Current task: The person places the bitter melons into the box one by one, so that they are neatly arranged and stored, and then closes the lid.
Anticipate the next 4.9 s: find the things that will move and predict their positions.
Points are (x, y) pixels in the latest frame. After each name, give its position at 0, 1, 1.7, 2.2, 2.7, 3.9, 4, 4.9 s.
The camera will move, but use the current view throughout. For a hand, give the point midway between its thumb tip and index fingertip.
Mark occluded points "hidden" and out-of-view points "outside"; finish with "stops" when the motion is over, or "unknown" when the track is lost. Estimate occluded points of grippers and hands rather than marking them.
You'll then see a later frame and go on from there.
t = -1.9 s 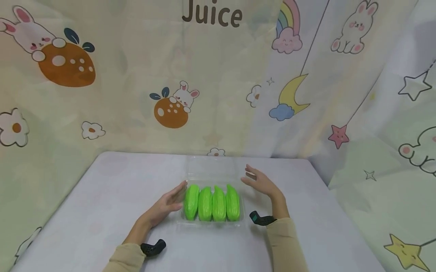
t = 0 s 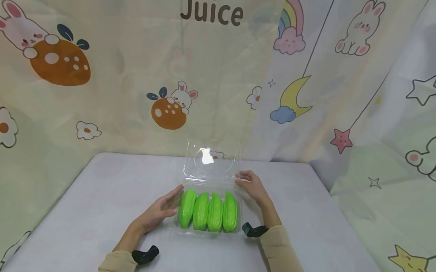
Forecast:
left hand: (181, 199) (181, 199) (181, 199) (180, 199) (181, 200) (177, 188) (177, 189) (181, 191)
right hand: (238, 178) (240, 176) (244, 179) (244, 172) (244, 181) (245, 192) stops

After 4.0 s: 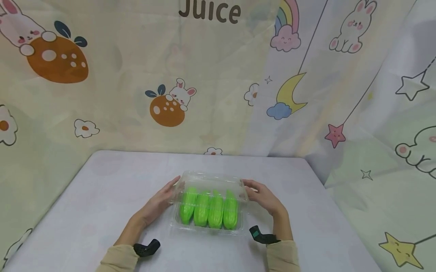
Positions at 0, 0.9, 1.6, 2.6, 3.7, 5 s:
clear plastic hinged box of bitter melons: (210, 202) (210, 201) (210, 201) (209, 198) (209, 190) (208, 190)
left hand: (178, 185) (181, 186) (179, 197) (179, 201) (178, 194) (179, 194)
right hand: (243, 186) (242, 189) (243, 194) stops

